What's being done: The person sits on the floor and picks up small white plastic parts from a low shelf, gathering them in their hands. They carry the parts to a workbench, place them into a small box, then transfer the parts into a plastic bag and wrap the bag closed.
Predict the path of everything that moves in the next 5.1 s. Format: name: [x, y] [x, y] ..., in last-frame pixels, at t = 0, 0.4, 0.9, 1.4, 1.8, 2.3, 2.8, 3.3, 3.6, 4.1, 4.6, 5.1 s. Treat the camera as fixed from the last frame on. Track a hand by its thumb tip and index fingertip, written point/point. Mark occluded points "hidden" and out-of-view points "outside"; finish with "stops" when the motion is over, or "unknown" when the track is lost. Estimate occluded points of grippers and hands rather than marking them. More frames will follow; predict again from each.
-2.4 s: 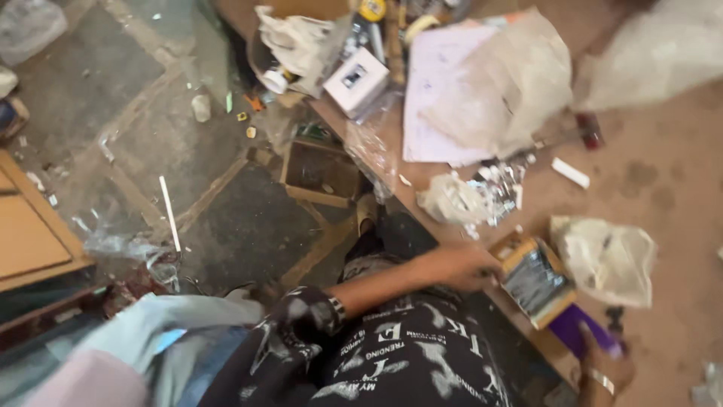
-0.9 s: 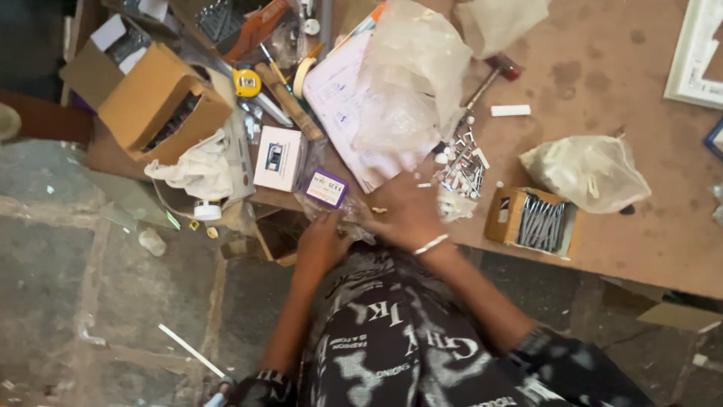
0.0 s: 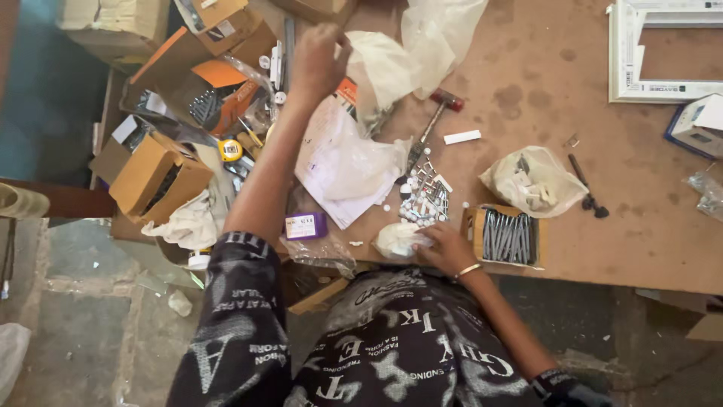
small bag of white plastic parts: [400, 240] [395, 231] [390, 226] [389, 232] [394, 238] [393, 240] [407, 251] [417, 241] [420, 242] [432, 246] [451, 243] [544, 281]
empty translucent plastic bag: [378, 68] [320, 15] [289, 72] stops
crumpled translucent plastic bag: [367, 165] [367, 165] [365, 158] [238, 48] [304, 31] stops
left hand: [354, 40]/[347, 39] outside [358, 174]/[334, 150] [262, 48]/[240, 48] [375, 164]/[391, 141] [290, 74]/[264, 28] [386, 259]/[386, 244] [385, 241]/[392, 230] [391, 240]/[386, 230] [427, 264]/[419, 232] [415, 214]/[409, 213] [510, 251]/[515, 233]
right hand: [417, 248]/[421, 235] [413, 235]/[419, 225] [411, 232]/[417, 226] [411, 235]/[416, 226] [413, 243]/[416, 233] [410, 247]/[411, 239] [406, 261]/[407, 256] [414, 250]/[417, 244] [421, 250]/[428, 234] [559, 213]/[578, 192] [473, 264]/[474, 240] [537, 257]/[489, 242]

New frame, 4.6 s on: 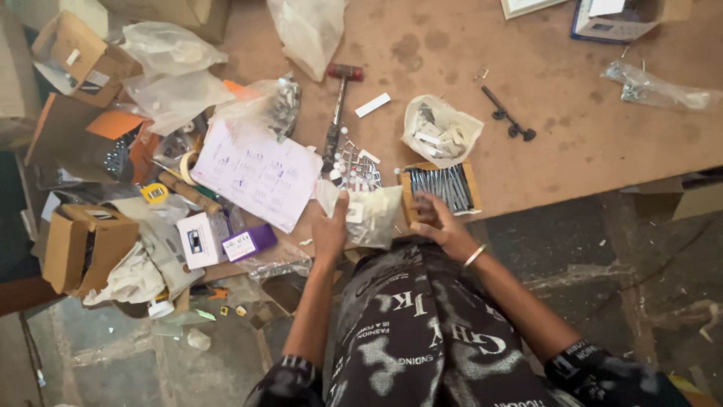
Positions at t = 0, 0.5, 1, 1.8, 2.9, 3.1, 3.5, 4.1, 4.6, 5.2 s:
small bag of white plastic parts: [367, 215] [441, 226] [479, 238] [516, 191] [468, 113] [473, 104] [453, 110] [432, 126] [428, 129] [435, 129]
larger translucent bag of white parts: [441, 131] [441, 131] [441, 131] [441, 131] [434, 114] [434, 115] [431, 118] [411, 126] [410, 115] [423, 116]
left hand: [344, 193]/[343, 193] [425, 204]/[427, 184] [477, 211]/[497, 206] [497, 191]/[481, 166] [415, 105]/[413, 112] [418, 113]/[416, 121] [414, 118]/[414, 118] [413, 102]/[409, 111] [430, 132]/[396, 112] [441, 128]/[407, 115]
right hand: [415, 223]/[414, 198] [468, 198]/[423, 196] [514, 205]/[481, 205] [529, 199]/[489, 168] [473, 130]/[446, 100] [460, 117]/[451, 86] [467, 92]/[443, 93] [420, 118]/[434, 116] [455, 112]/[445, 114] [456, 111]/[457, 107]

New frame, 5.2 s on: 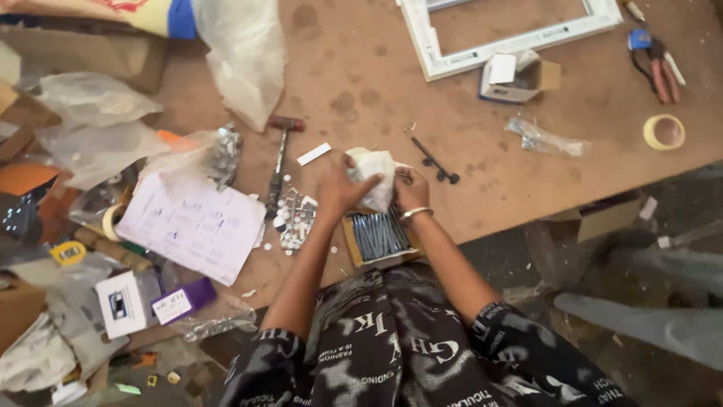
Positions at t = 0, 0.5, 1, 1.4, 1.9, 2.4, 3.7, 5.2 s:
larger translucent bag of white parts: [363, 167] [361, 175] [388, 147] [404, 155] [397, 162] [412, 162] [403, 163] [392, 167]
left hand: [379, 177]/[348, 165] [349, 178]/[335, 187] [359, 143]/[357, 162] [374, 147]/[373, 164] [372, 149]/[369, 163] [416, 182]/[415, 153] [406, 169]/[400, 145] [360, 259]/[341, 229]
right hand: [391, 164]/[391, 159] [385, 183]/[393, 182] [417, 145]/[431, 163] [446, 152]/[461, 130] [406, 149]/[410, 138] [411, 148]/[404, 145] [404, 163]/[422, 164] [433, 241]/[447, 221]

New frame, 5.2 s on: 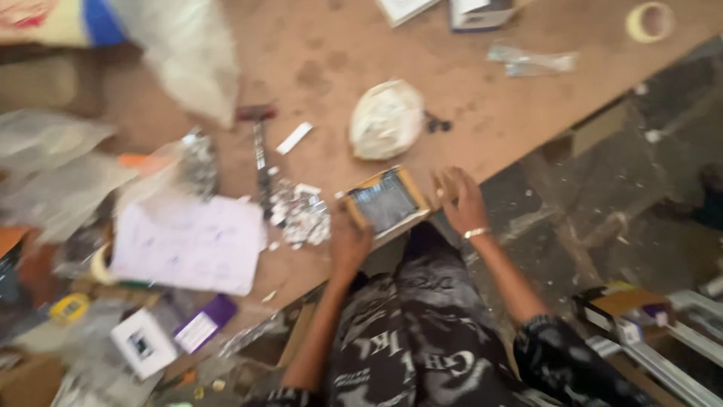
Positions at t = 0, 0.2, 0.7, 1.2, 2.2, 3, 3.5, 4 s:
open cardboard box of long screws: [384, 203] [378, 209] [368, 219] [367, 215] [383, 199] [388, 191] [395, 189] [397, 192]
roll of masking tape: [650, 21] [650, 21] [650, 21] [636, 26] [378, 200] [381, 201] [395, 194] [397, 198]
left hand: [370, 225]/[343, 201] [357, 223]/[331, 205] [345, 222]/[312, 216] [344, 220]/[321, 222] [364, 213]/[340, 204] [378, 209]/[344, 180] [398, 220]/[357, 180] [394, 209]/[364, 173]
right hand: [439, 188]/[449, 165] [526, 120]/[541, 102] [606, 49]/[624, 41] [607, 39]/[628, 31] [390, 241]/[377, 220] [396, 186]/[404, 161] [407, 185]/[414, 168] [409, 187]/[418, 170]

